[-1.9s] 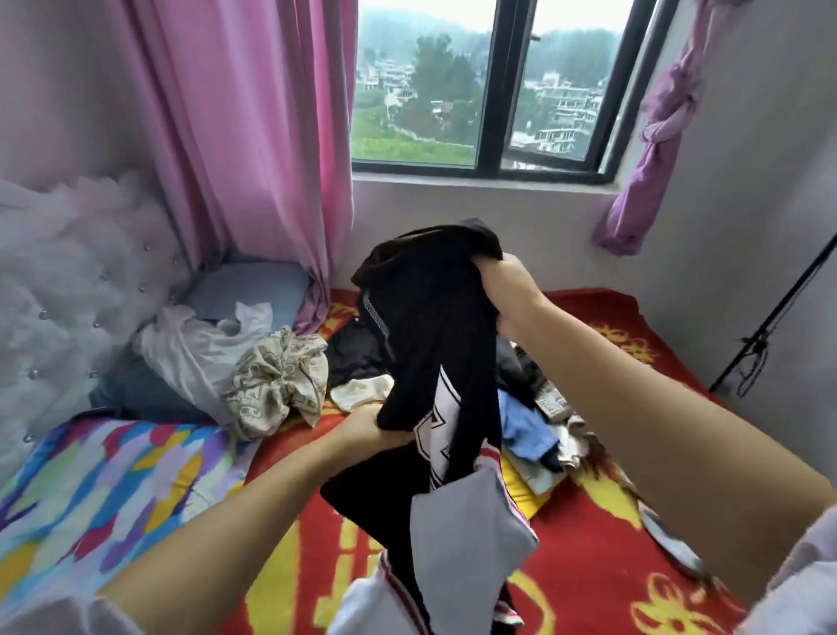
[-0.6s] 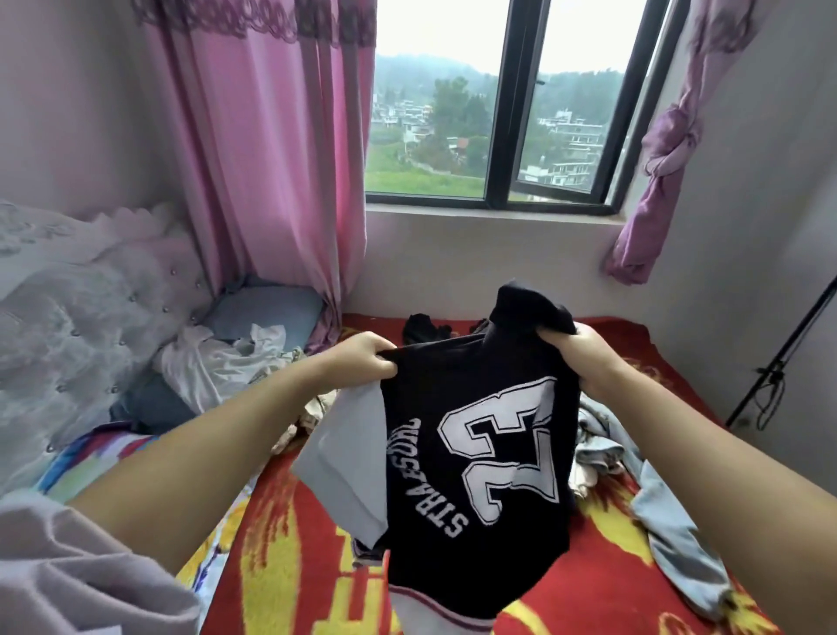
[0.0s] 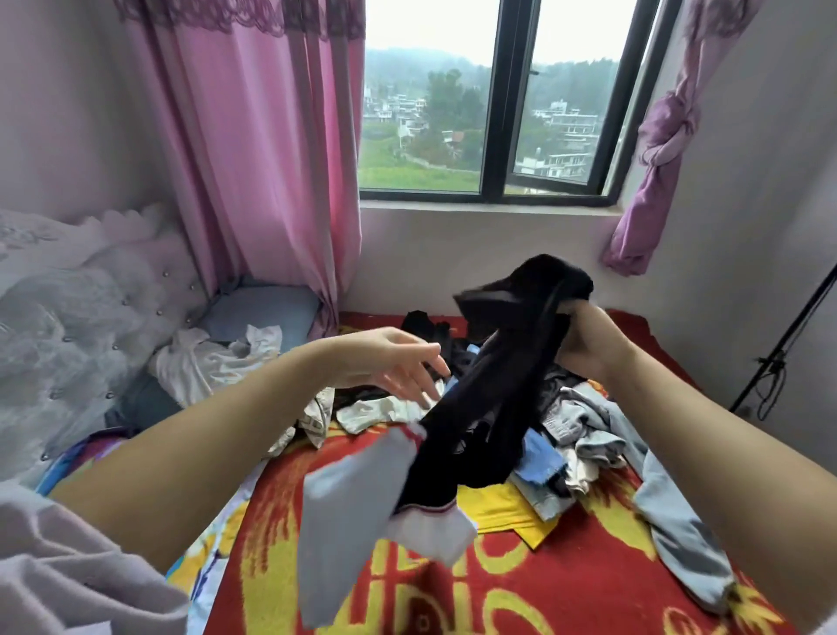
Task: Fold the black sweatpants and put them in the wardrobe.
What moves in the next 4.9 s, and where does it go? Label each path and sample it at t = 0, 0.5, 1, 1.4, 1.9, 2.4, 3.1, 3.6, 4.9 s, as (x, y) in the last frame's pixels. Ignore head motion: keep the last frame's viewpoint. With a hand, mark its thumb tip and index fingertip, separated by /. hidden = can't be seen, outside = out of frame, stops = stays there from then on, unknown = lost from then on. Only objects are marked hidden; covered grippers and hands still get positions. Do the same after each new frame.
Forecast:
black number 23 shirt with white sleeves: (487, 399) (498, 389) (482, 318) (446, 462) (460, 448) (444, 435) (373, 449) (423, 454) (399, 435)
left hand: (442, 354)/(443, 375) (450, 358)/(452, 369) (494, 419)/(476, 375) (465, 345)/(455, 365) (417, 391)/(437, 405) (349, 347)/(369, 353) (386, 391)/(391, 351) (328, 342)/(312, 355) (408, 296)/(409, 290)
right hand: (532, 296)/(518, 304) (531, 243)/(535, 260) (533, 200)/(516, 178) (475, 370)/(465, 278) (495, 321)/(466, 350) (543, 332)/(526, 332) (479, 323)/(480, 340) (483, 303)/(489, 328) (432, 337)/(406, 322)

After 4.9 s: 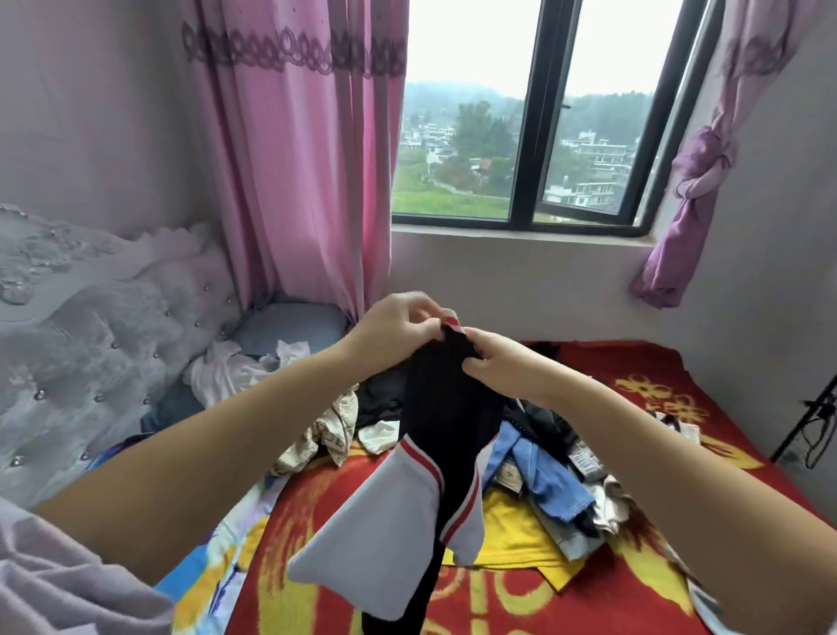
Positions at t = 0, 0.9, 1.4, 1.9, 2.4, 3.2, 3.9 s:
black number 23 shirt with white sleeves: (432, 458) (392, 428) (390, 408) (448, 365) (386, 332) (367, 357) (399, 419)
left hand: (446, 321)/(446, 315) (461, 305)/(444, 311) (398, 320)/(402, 319) (422, 243)/(412, 249) (405, 229)/(393, 235) (368, 256)/(349, 260) (325, 376)/(306, 381)
right hand: (467, 362)/(441, 346) (472, 399)/(472, 397) (504, 375)/(504, 387) (598, 311)/(588, 315) (473, 375)/(462, 376) (464, 368)/(459, 374) (534, 417)/(526, 417)

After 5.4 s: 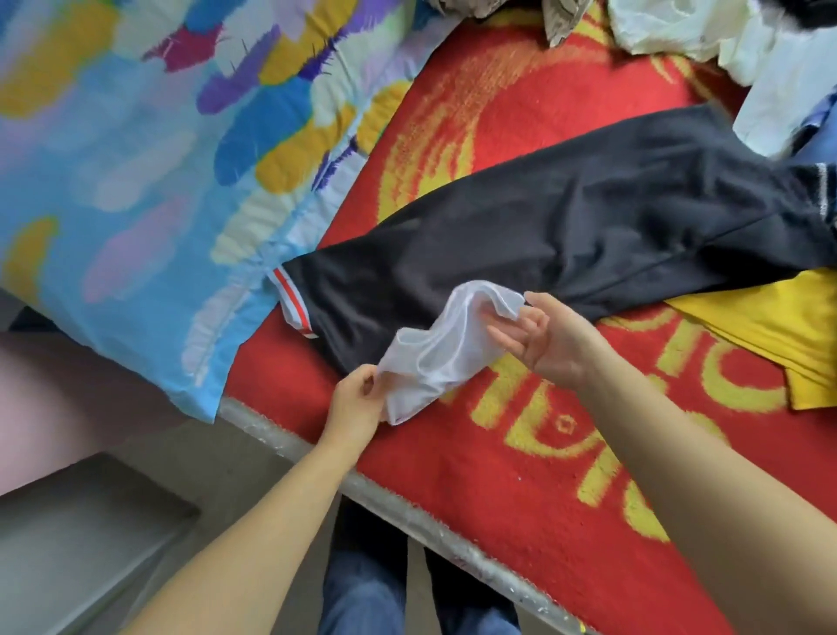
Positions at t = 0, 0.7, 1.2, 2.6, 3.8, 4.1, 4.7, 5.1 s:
black number 23 shirt with white sleeves: (536, 242) (536, 239) (595, 253) (543, 315) (534, 316) (546, 311) (805, 281) outside
left hand: (392, 377)/(396, 388) (330, 271)/(324, 265) (484, 179)/(501, 192) (406, 339)/(425, 357) (430, 366)/(502, 325) (462, 317)/(528, 311) (748, 202)/(832, 177) (819, 213)/outside
right hand: (511, 300)/(493, 303) (416, 383)/(401, 341) (521, 361)/(522, 345) (510, 452)/(478, 401) (487, 430)/(529, 357) (539, 397)/(547, 337) outside outside

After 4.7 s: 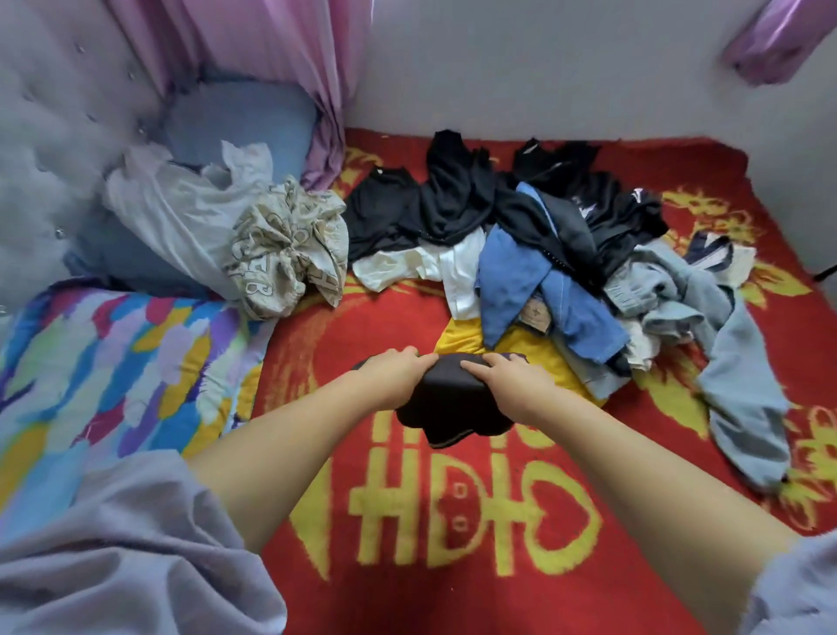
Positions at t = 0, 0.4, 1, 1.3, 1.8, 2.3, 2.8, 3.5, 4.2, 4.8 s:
black number 23 shirt with white sleeves: (451, 397) (426, 408) outside hidden hidden hidden hidden outside outside outside
left hand: (408, 380)/(437, 351) (366, 418)/(391, 365) outside unknown
right hand: (495, 387)/(460, 356) (476, 384)/(420, 361) outside unknown

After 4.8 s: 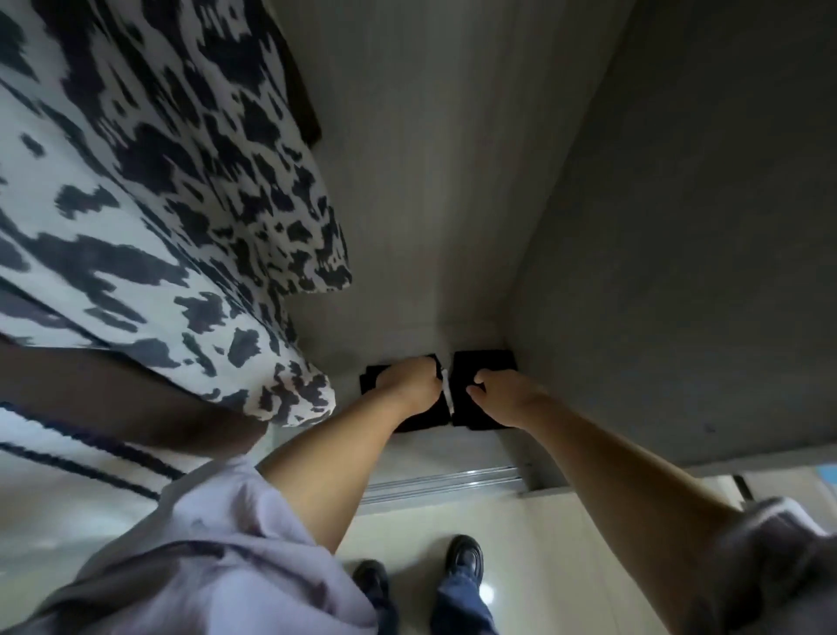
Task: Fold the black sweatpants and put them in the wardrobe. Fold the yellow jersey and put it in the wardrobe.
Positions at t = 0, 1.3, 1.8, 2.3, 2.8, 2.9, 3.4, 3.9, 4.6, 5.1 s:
left hand: (428, 374)/(429, 380) outside outside outside outside outside outside outside unknown

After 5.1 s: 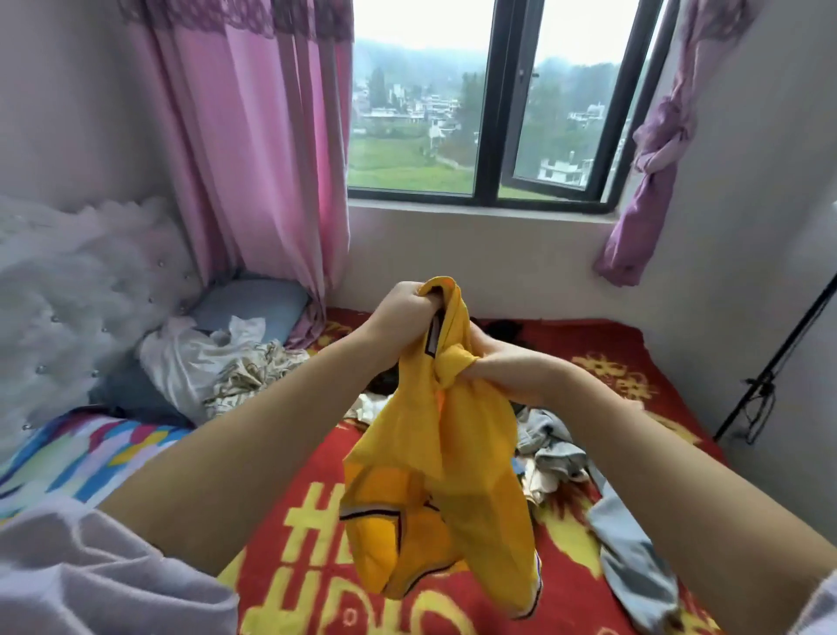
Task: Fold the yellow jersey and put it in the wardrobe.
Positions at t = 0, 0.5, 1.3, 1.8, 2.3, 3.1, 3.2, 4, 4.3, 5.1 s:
yellow Lakers jersey: (438, 465) (475, 352) (410, 423) (432, 433) (446, 461) (469, 433) (479, 435) (420, 421) (411, 442) (422, 420)
left hand: (440, 303)/(447, 320) (441, 439)/(441, 406) (452, 300)/(455, 323) (402, 334)/(398, 329) (480, 355)/(477, 346) (374, 362)/(368, 367) (349, 365)/(354, 368) (341, 306)/(336, 315) (426, 280)/(427, 287) (414, 291)/(418, 290)
right hand: (438, 372)/(433, 318) (553, 200)/(554, 185) (443, 357)/(437, 359) (439, 397)/(439, 412) (464, 334)/(465, 348) (526, 262)/(523, 275) (548, 249)/(543, 260) (520, 297)/(523, 313) (438, 248)/(439, 286) (477, 319)/(462, 319)

